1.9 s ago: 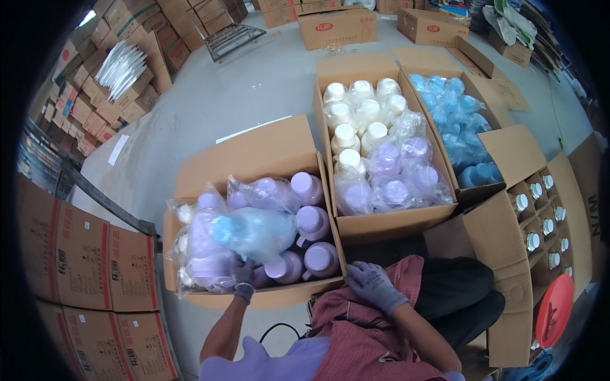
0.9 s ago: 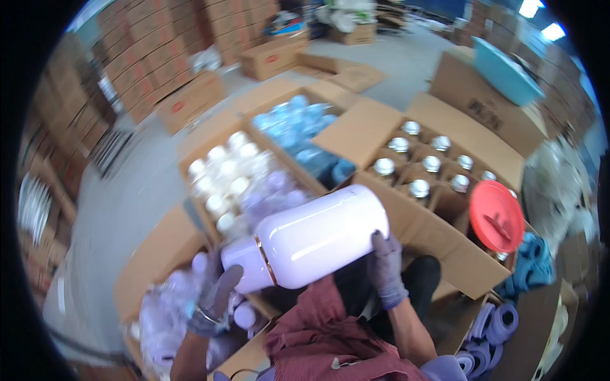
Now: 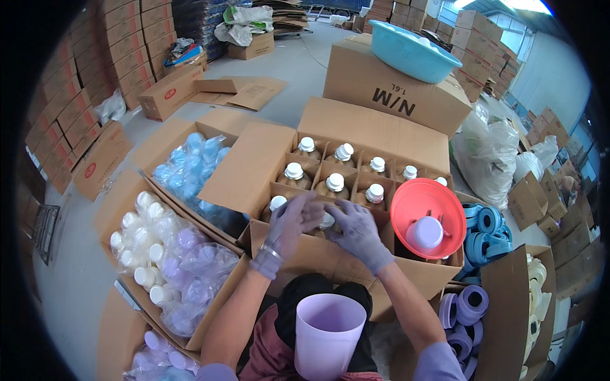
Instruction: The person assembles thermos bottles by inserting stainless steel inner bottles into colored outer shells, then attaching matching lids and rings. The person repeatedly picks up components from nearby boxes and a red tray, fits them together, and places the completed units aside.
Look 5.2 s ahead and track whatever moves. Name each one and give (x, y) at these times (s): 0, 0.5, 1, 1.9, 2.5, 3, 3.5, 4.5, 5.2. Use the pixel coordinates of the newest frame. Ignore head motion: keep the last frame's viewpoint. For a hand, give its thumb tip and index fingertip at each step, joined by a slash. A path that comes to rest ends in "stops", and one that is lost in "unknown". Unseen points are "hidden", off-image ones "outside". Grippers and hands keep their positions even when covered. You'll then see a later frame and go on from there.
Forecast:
purple thermos shell: (328, 338) (328, 338) (314, 352) (278, 337) (306, 320) (332, 343) (327, 346) (327, 346) (322, 349)
silver inner bottle: (326, 224) (345, 210) (294, 300) (307, 327) (362, 336) (343, 320) (336, 327) (336, 327) hidden
purple base ring: hidden hidden hidden hidden hidden (474, 301) (430, 262) (359, 292) (331, 310)
left hand: (304, 200)/(314, 196) (282, 195)/(321, 202) (279, 297)/(278, 259) (286, 338)/(281, 316) (299, 318)/(296, 296) (345, 327)/(343, 308) (416, 298)/(434, 251) (339, 326)/(363, 288) (310, 336)/(333, 306)
right hand: (329, 229)/(328, 206) (350, 244)/(372, 207) (355, 360)/(366, 334) (301, 363)/(308, 309) (344, 358)/(373, 318) (457, 306)/(465, 298) (433, 287)/(444, 252) (370, 299)/(362, 296) (354, 298)/(345, 287)

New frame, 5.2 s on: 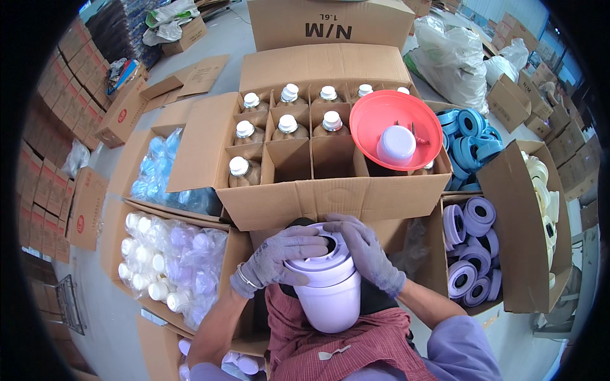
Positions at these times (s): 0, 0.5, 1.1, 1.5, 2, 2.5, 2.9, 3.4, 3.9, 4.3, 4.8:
purple thermos shell: (329, 297) (333, 299) (333, 311) (351, 305) (362, 303) (357, 265) (352, 264) (306, 232) (301, 146) (290, 196) (277, 267)
purple cup lid: (396, 145) (396, 145) (396, 145) (396, 145) (396, 145) (396, 145) (396, 145) (392, 143) (366, 214) hidden hidden
purple base ring: (321, 253) (332, 259) (316, 279) (389, 289) (410, 292) (410, 264) (403, 255) (331, 178) (248, 94) (286, 125) (309, 245)
red pronged tool: (417, 136) (417, 136) (417, 136) (417, 136) (417, 136) (417, 136) (417, 136) (417, 136) (417, 136) (417, 136) (369, 176)
left hand: (308, 286)/(322, 249) (311, 249)/(324, 243) (319, 306)/(296, 277) (332, 281)/(333, 262) (335, 285)/(339, 284) (343, 279)/(352, 275) (325, 265)/(332, 252) (260, 238)/(262, 223) (305, 202)/(307, 177) (244, 223)/(251, 199) (237, 251)/(251, 253)
right hand: (341, 234)/(330, 225) (349, 234)/(331, 238) (314, 236)/(323, 270) (383, 317)/(384, 283) (413, 265)/(397, 252) (408, 230)/(384, 234) (404, 220)/(385, 218) (373, 179)/(382, 138) (347, 239)/(380, 209) (338, 238)/(336, 230) (363, 191)/(358, 182)

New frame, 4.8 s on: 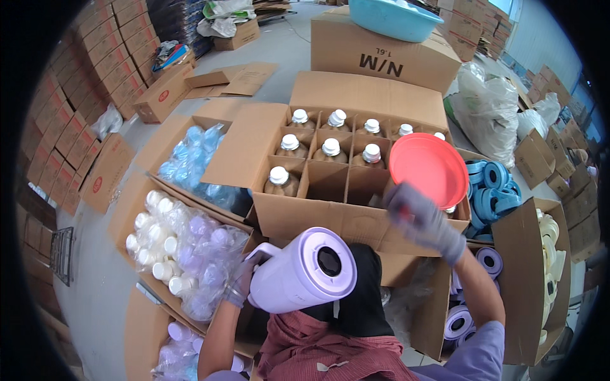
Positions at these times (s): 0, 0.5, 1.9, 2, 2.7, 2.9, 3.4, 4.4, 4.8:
purple thermos shell: (291, 276) (295, 278) (346, 281) (346, 281) (346, 281) (346, 281) (346, 281) (331, 307) (216, 251)
purple cup lid: hidden hidden hidden hidden (341, 261) (341, 261) (341, 261) (331, 261) (170, 250)
purple base ring: (327, 262) (340, 270) hidden hidden hidden hidden hidden hidden hidden
red pronged tool: (402, 210) (357, 269) (425, 181) stops
clear plastic bag: hidden hidden (207, 177) (206, 167) (192, 104) (240, 116) (283, 215) (334, 292) (203, 251)
left hand: (257, 252)/(270, 258) (263, 253)/(269, 251) (212, 173)/(213, 172) (209, 161)/(211, 158) (219, 152)/(215, 123) (270, 220)/(254, 195) (266, 239)/(278, 232) (302, 310)/(302, 296) (210, 286)/(214, 277)
right hand: (393, 222)/(391, 213) (349, 277)/(350, 267) (263, 211)/(259, 198) (264, 210)/(261, 196) (309, 139)/(311, 143) (311, 192)/(316, 164) (370, 215)/(365, 207) (368, 353)/(364, 350) (269, 238)/(260, 227)

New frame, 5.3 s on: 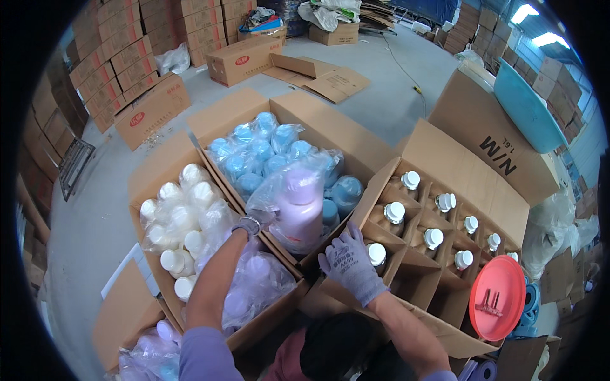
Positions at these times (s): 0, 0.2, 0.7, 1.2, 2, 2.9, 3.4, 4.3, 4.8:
purple thermos shell: (299, 217) (314, 223) (299, 233) stops
purple cup lid: (302, 185) (324, 200) (300, 230) (300, 230) (300, 230) hidden hidden hidden hidden
clear plastic bag: (294, 200) (314, 212) (302, 228) (302, 228) (302, 228) hidden hidden hidden hidden
blue thermos shell: (328, 219) (328, 219) (328, 219) (328, 219) (332, 217) (330, 216) (329, 216) outside outside
blue cup lid: (328, 210) (328, 210) (328, 210) (332, 153) (501, 317) (493, 319) stops
left hand: (276, 211)/(274, 209) (295, 215)/(292, 211) (301, 197)/(301, 194) (332, 168)/(326, 138) (338, 209)/(331, 202) (319, 174)/(316, 174) (327, 215)/(328, 201) (340, 344)/(350, 329) (367, 319)/(377, 312)
right hand: (324, 257)/(338, 258) (329, 256)/(343, 258) (324, 261)/(336, 259) (315, 259)/(327, 252) (492, 325)/(509, 310) (439, 322)/(457, 302) (325, 262)/(338, 252) (450, 345)/(430, 335) (361, 256)/(362, 229)

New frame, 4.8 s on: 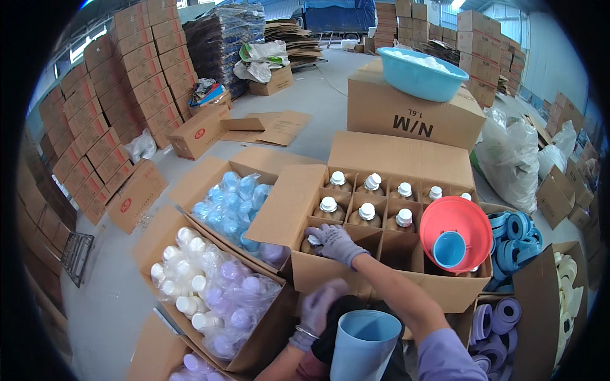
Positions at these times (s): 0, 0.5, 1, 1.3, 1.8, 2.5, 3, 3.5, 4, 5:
silver inner bottle: (314, 244) (333, 246) (290, 339) (347, 351) (355, 327) (362, 347) (367, 338) stops
blue thermos shell: (364, 348) (364, 348) (332, 363) (319, 351) (337, 344) (383, 352) (388, 333) (383, 349) (368, 359) (368, 359)
blue base ring: hidden hidden hidden hidden hidden hidden hidden (492, 269) (431, 257) (393, 296)
left hand: (328, 290)/(338, 284) (284, 219)/(317, 215) (294, 353)/(290, 324) (301, 362)/(299, 341) (341, 347)/(338, 318) (381, 346)/(363, 332) (376, 333)/(375, 321) (381, 328)/(376, 316) (403, 252)/(424, 249) (383, 334)/(392, 293)
right hand: (314, 251)/(306, 230) (364, 296)/(354, 296) outside/(374, 375) (353, 368)/(353, 333) (343, 352)/(355, 303) (481, 293)/(484, 286) (504, 254)/(515, 251) (488, 273)/(496, 273) (462, 266)/(465, 248) (403, 296)/(387, 301)

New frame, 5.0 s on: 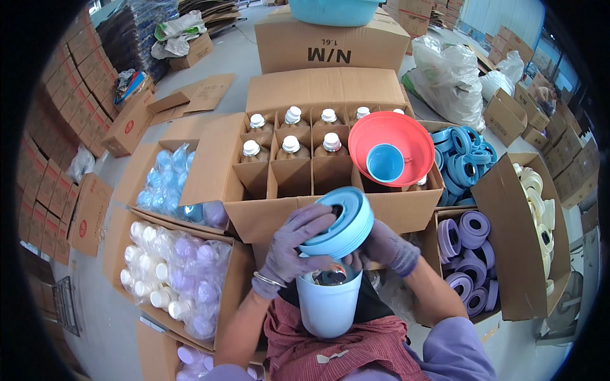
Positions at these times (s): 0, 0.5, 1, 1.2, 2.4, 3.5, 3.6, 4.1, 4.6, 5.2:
blue thermos shell: (329, 303) (328, 306) (331, 307) (344, 307) (358, 291) (354, 264) (358, 265) (350, 276) (295, 165) (291, 172)
blue cup lid: (385, 163) (385, 163) (385, 163) (385, 163) (385, 163) (385, 163) (385, 163) (385, 163) (383, 162) (361, 215)
blue base ring: (337, 223) (324, 268) (335, 271) (372, 279) (386, 273) (401, 250) (404, 259) (392, 247) (252, 112) (238, 140)
left hand: (335, 267)/(332, 219) (324, 305)/(322, 265) (305, 255)/(318, 243) (305, 266)/(313, 255) (323, 272)/(325, 266) (334, 262)/(338, 248) (335, 258)/(342, 249) (310, 253)/(314, 246) (304, 224)/(303, 211) (303, 220)/(305, 208)
right hand: (350, 222)/(336, 231) (328, 254)/(317, 247) (361, 263)/(345, 259) (383, 263)/(375, 262) (398, 255)/(377, 240) (400, 224)/(382, 222) (397, 227)/(385, 221) (386, 236)/(371, 208) (392, 156)/(400, 142) (363, 233)/(363, 209)

